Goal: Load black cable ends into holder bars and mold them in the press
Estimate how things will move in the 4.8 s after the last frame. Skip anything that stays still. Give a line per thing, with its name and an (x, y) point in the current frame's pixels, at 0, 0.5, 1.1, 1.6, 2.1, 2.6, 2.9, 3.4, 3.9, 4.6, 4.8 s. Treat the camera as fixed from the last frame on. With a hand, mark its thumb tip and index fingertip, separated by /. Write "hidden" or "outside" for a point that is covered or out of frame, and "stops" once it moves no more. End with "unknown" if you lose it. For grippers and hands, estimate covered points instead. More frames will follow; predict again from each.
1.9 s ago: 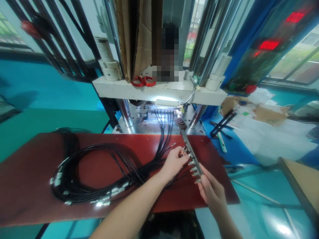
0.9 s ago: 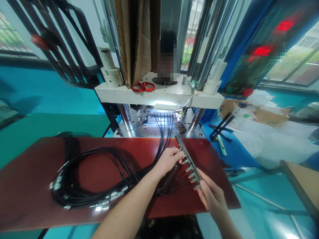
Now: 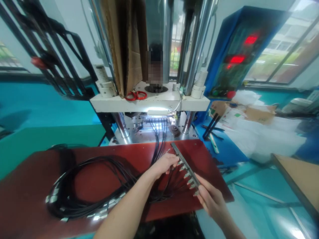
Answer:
metal holder bar: (185, 166) (189, 169) (202, 194) stops
metal holder bar: (159, 120) (159, 120) hidden hidden hidden (169, 124) (189, 130) (210, 154) (212, 169) (213, 173) (213, 173)
bundle of black cables: (110, 198) (111, 165) stops
bundle of black cables: (102, 177) (102, 177) (151, 148) (149, 141) (146, 136) (164, 152) (186, 176) (204, 196) (206, 175) (193, 161) (194, 161)
clear plastic molding runner: hidden hidden hidden hidden hidden hidden (190, 132) (208, 155) (210, 170) (238, 144) hidden
left hand: (181, 156)/(175, 166) (161, 142)/(157, 135) (162, 134)/(163, 134) (163, 132)/(163, 130) (162, 130)/(167, 130) (177, 133)/(183, 138) (197, 156)/(196, 168) (212, 190)/(209, 204) (207, 156)/(205, 169) (194, 149)/(194, 153) (195, 149)/(195, 153)
right hand: (200, 185)/(194, 175) (199, 189)/(198, 184) (168, 116)/(169, 118) unknown

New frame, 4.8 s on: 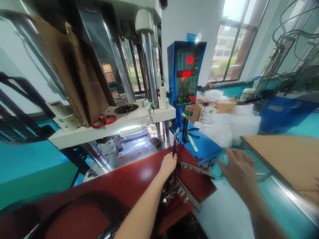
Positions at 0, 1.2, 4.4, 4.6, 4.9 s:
metal holder bar: (188, 194) (188, 194) hidden (183, 176) (178, 163)
bundle of black cables: (92, 207) (92, 207) (92, 207) (112, 237) (111, 225)
bundle of black cables: (171, 166) (170, 166) outside stops
left hand: (175, 153)/(177, 157) (175, 154)/(177, 157) (49, 215)/(58, 200) (108, 232)/(119, 204) (123, 213)/(129, 213)
right hand: (217, 158)/(220, 150) (217, 176)/(213, 175) unknown

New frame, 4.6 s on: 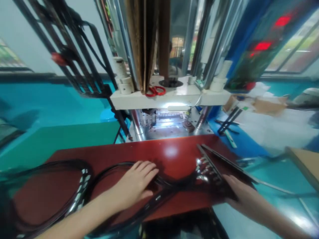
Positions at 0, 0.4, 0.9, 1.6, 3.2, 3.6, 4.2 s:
metal holder bar: (214, 168) (213, 154) (224, 132) (208, 130) hidden hidden hidden
bundle of black cables: (140, 189) (146, 191) (153, 169) (155, 173) (172, 126) (174, 127) (166, 139)
left hand: (151, 190)/(159, 172) (164, 181)/(168, 183) (177, 188)/(177, 174) (179, 187)/(172, 177) (177, 131)/(176, 133) (178, 133)/(177, 135) (163, 125)/(172, 121)
right hand: (229, 194)/(221, 178) (236, 170)/(231, 168) (250, 146)/(243, 145) (234, 142)/(225, 139) unknown

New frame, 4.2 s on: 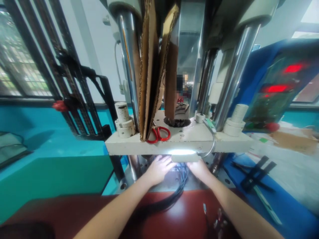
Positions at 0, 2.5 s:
left hand: (166, 169)/(177, 164) (179, 159)/(179, 155)

